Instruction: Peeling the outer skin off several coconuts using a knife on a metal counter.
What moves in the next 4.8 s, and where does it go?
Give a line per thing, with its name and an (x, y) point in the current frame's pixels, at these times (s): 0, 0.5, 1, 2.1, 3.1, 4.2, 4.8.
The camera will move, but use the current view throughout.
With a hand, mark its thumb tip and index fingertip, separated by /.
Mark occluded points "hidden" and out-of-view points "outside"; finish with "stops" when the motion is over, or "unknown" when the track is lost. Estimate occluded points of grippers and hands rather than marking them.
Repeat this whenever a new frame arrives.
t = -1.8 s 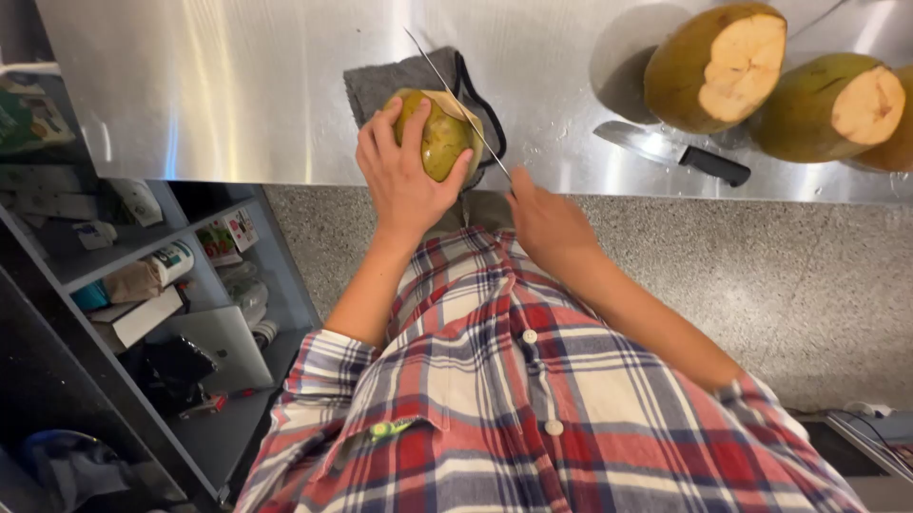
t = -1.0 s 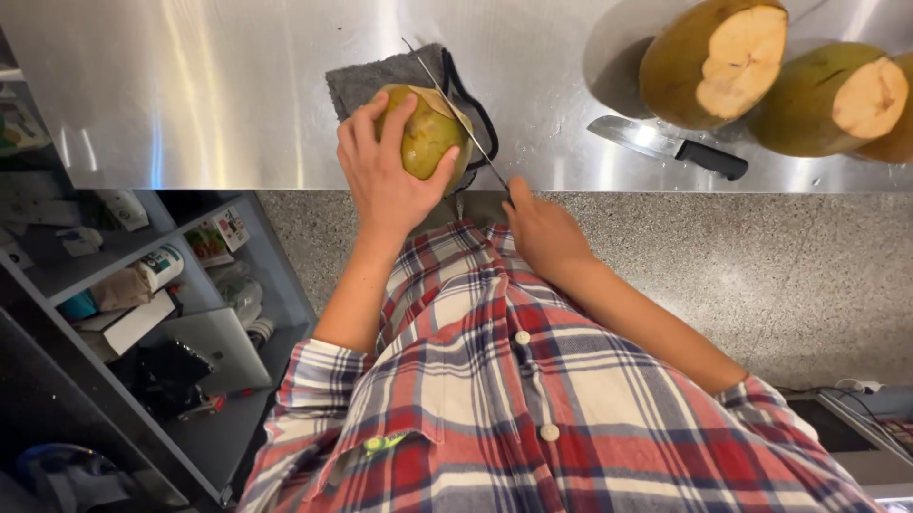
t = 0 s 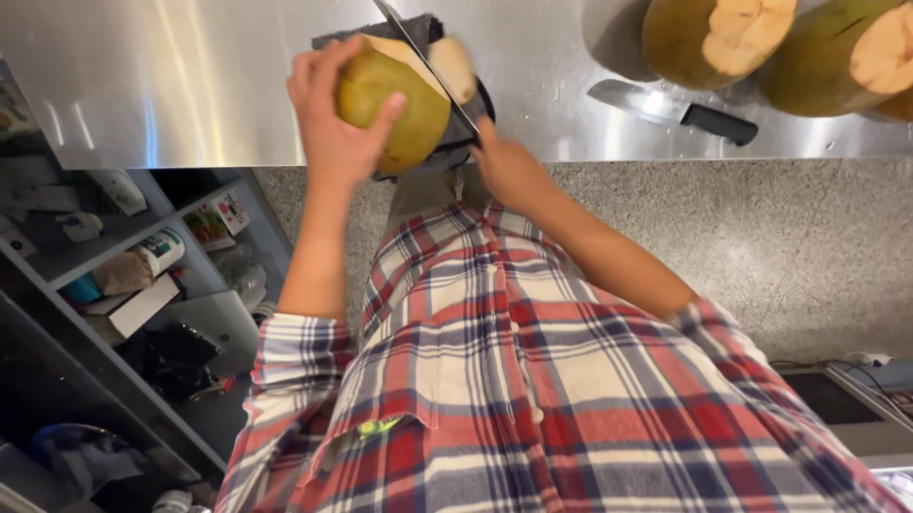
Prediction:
green coconut: (391, 103) (362, 126) (383, 109) (395, 95) (386, 93) (374, 103) (378, 106)
long black-handled knife: (444, 88) (436, 67) (469, 78) (433, 69) (441, 89) (423, 65) (431, 67)
pile of coconut husk slices: (452, 67) (477, 57) stops
left hand: (401, 100)/(357, 45) (349, 138)/(308, 78) (433, 142)/(374, 74) (444, 133)/(379, 60) (425, 135)/(361, 60) (398, 151)/(333, 69) (398, 156)/(343, 71)
right hand: (469, 154)/(481, 139) (438, 126)/(435, 116) (483, 141)/(487, 129) (475, 146)/(486, 133) (479, 162)/(488, 135) (451, 130)/(462, 99) (457, 140)/(469, 107)

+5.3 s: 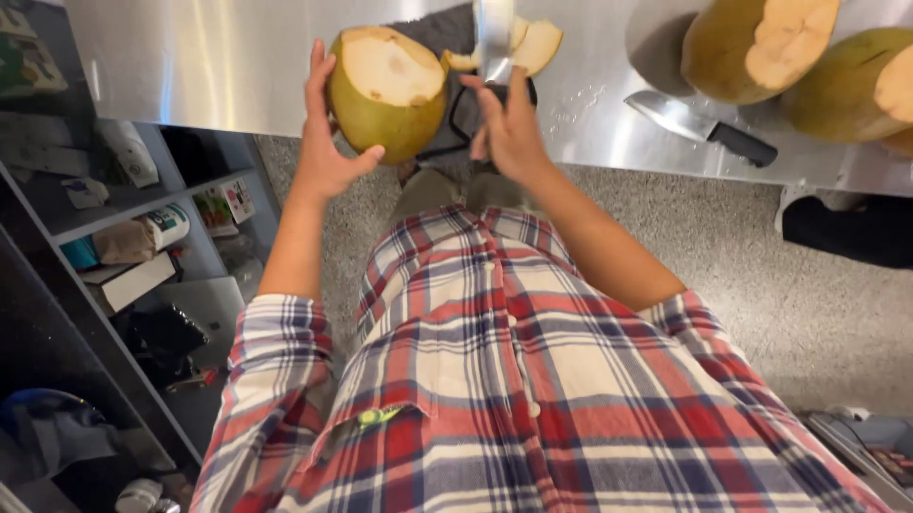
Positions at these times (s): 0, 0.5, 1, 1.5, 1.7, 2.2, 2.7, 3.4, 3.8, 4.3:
green coconut: (387, 94) (422, 86) (419, 85) (423, 83) (421, 80) (423, 76) (413, 77) (424, 100) (446, 88) (446, 77)
long black-handled knife: (494, 40) (496, 48) (456, 64) (461, 68) (462, 68) (466, 69) (454, 65) (503, 74) (478, 76) (481, 71)
left hand: (386, 149)/(329, 62) (443, 139)/(380, 36) (460, 116)/(415, 54) (466, 117)/(425, 57) (465, 112)/(423, 50) (460, 109)/(426, 49) (429, 91)/(395, 22) (416, 107)/(393, 36) (477, 122)/(443, 70) (474, 111)/(449, 66)
right hand: (480, 95)/(493, 71) (490, 102)/(490, 82) (484, 143)/(499, 128) (484, 138)/(494, 125) (488, 145)/(497, 135) (487, 146)/(497, 121) (470, 135)/(484, 110) (493, 140)/(493, 129) (498, 150)/(513, 138) (502, 152)/(515, 138)

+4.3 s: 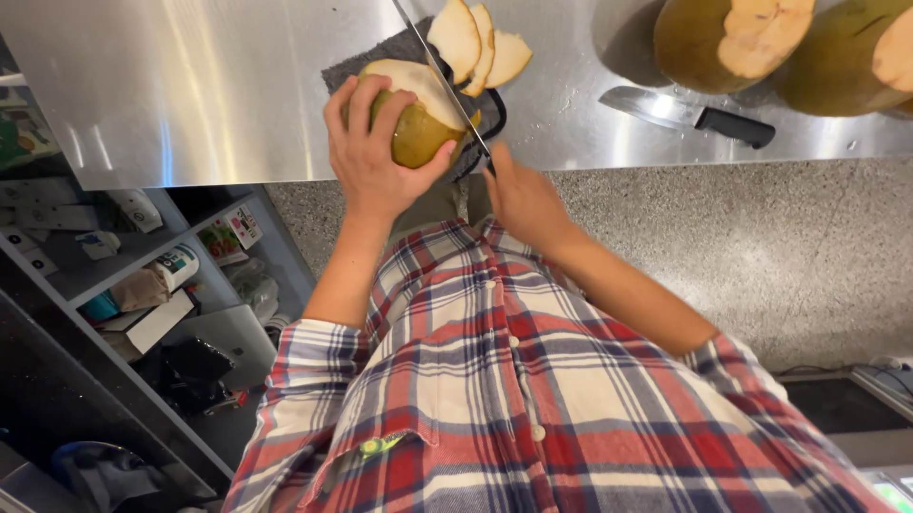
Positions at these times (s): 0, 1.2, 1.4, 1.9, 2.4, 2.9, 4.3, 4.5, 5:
green coconut: (411, 114) (408, 109) (404, 111) (405, 114) (391, 101) (342, 135) (392, 121) (389, 113) (386, 112)
long black-handled knife: (451, 94) (447, 91) (460, 117) (449, 90) (455, 98) (457, 74) (432, 104) (438, 95) (435, 91)
left hand: (446, 142)/(412, 104) (444, 134)/(408, 94) (440, 124)/(399, 86) (441, 130)/(404, 90) (409, 104)/(363, 62) (337, 172)/(291, 108) (429, 136)/(379, 94) (432, 128)/(383, 87) (431, 127)/(383, 86)
right hand: (483, 172)/(495, 156) (476, 165)/(487, 154) (492, 191)/(502, 173) (473, 163)/(483, 140) (472, 168)/(484, 142) (455, 132)/(453, 112) (465, 160)/(474, 141) (482, 173)/(489, 155) (475, 156)/(480, 138)

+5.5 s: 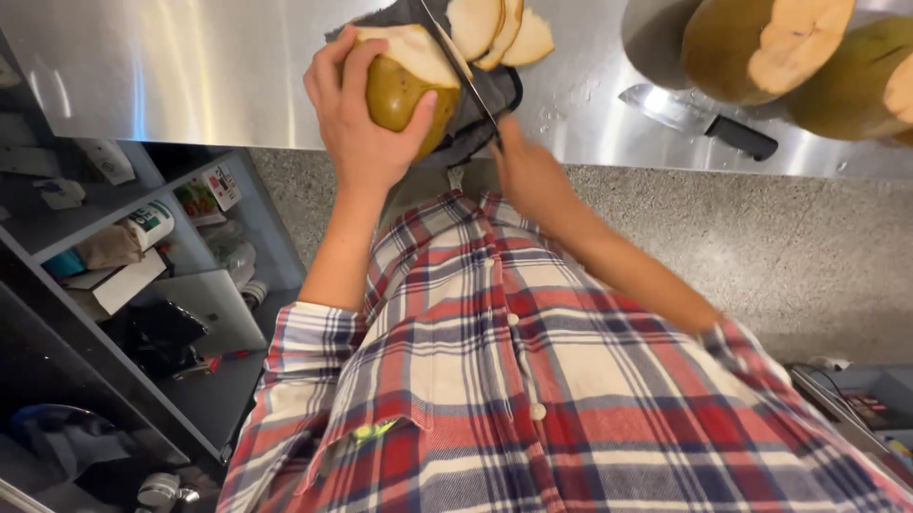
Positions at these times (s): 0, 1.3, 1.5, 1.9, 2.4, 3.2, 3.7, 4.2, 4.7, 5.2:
green coconut: (402, 86) (362, 146) (364, 155) (404, 134) (426, 130) (425, 118) (425, 113) (365, 121) (340, 131) (314, 110)
long black-handled knife: (464, 74) (498, 78) (441, 83) (492, 76) (461, 97) (464, 95) (469, 99) (482, 76) (457, 67) (454, 83)
left hand: (429, 96)/(384, 48) (356, 196)/(309, 140) (389, 214)/(310, 150) (410, 144)/(352, 88) (456, 147)/(420, 116) (452, 137)/(423, 105) (448, 135)/(422, 102) (335, 138)/(315, 78) (373, 161)/(289, 101) (317, 107)/(254, 78)
right hand: (492, 153)/(503, 132) (490, 141)/(499, 134) (446, 144)/(443, 123) (492, 139)/(488, 113) (487, 165)/(503, 153) (493, 163)/(504, 151) (493, 172)/(505, 157) (500, 147)/(511, 132) (422, 149)/(446, 115) (449, 199)/(461, 165)

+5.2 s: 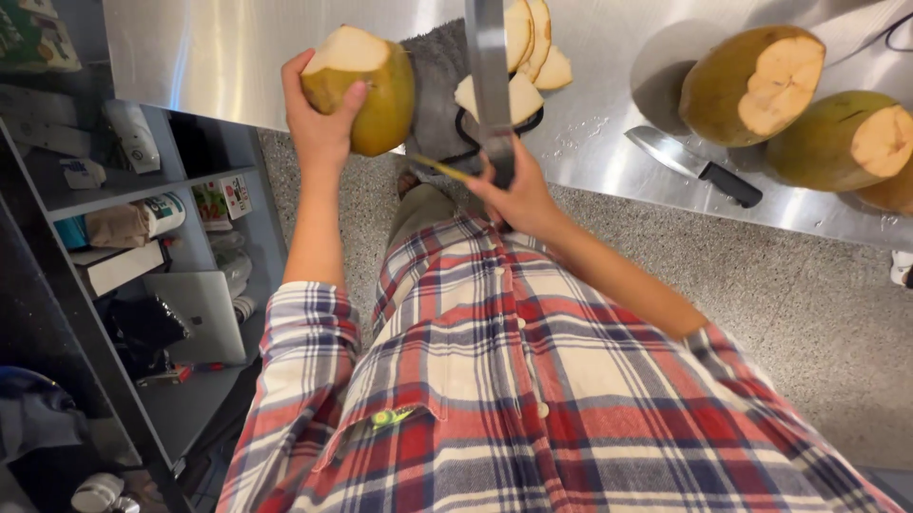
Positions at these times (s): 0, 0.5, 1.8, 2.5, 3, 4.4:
green coconut: (359, 91) (375, 112) (381, 106) (376, 92) (424, 107) (428, 81)
long black-handled knife: (489, 78) (546, 28) (457, 35) (614, 45) (458, 73) (477, 94)
left hand: (364, 87)/(312, 55) (394, 131)/(327, 74) (396, 117)/(338, 68) (383, 91)/(336, 49) (460, 126)/(400, 74) (459, 96)/(408, 42)
right hand: (471, 185)/(486, 154) (498, 84)/(534, 52) (436, 110)/(450, 52) (557, 132)/(590, 103) (485, 147)/(495, 127) (504, 152)/(512, 122)

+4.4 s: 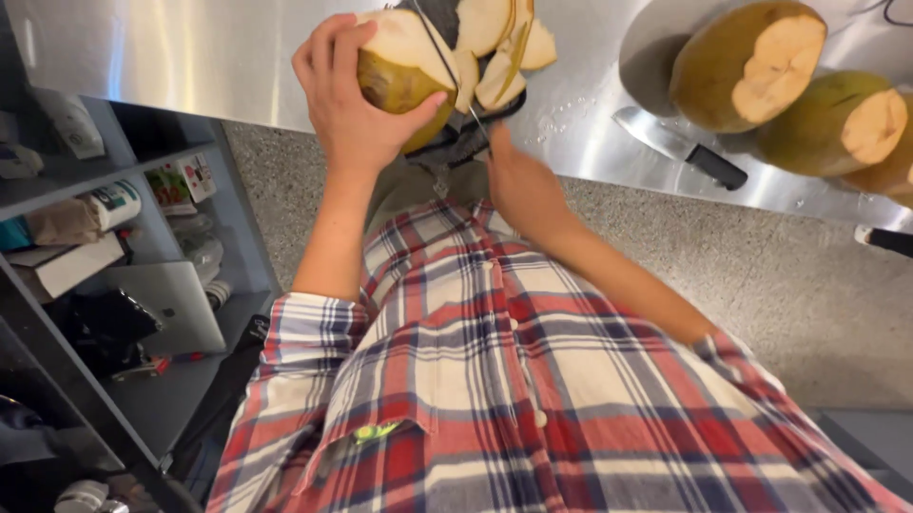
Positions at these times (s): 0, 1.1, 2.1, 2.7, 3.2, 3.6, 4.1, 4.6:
green coconut: (401, 77) (377, 127) (402, 115) (390, 114) (347, 95) (149, 20) outside outside
long black-handled knife: (456, 83) (491, 38) outside outside outside outside outside outside
left hand: (436, 91)/(375, 33) (405, 192)/(307, 90) (446, 165)/(350, 74) (367, 116)/(308, 71) (308, 112)/(303, 78) (115, 51)/(141, 34) (254, 93)/(275, 100) (477, 79)/outside
right hand: (487, 146)/(496, 113) (476, 94)/(472, 84) (421, 48)/(436, 1) (506, 48)/(518, 33) (421, 114)/(424, 76) (210, 15)/outside (413, 80)/(428, 63) (532, 82)/(574, 59)

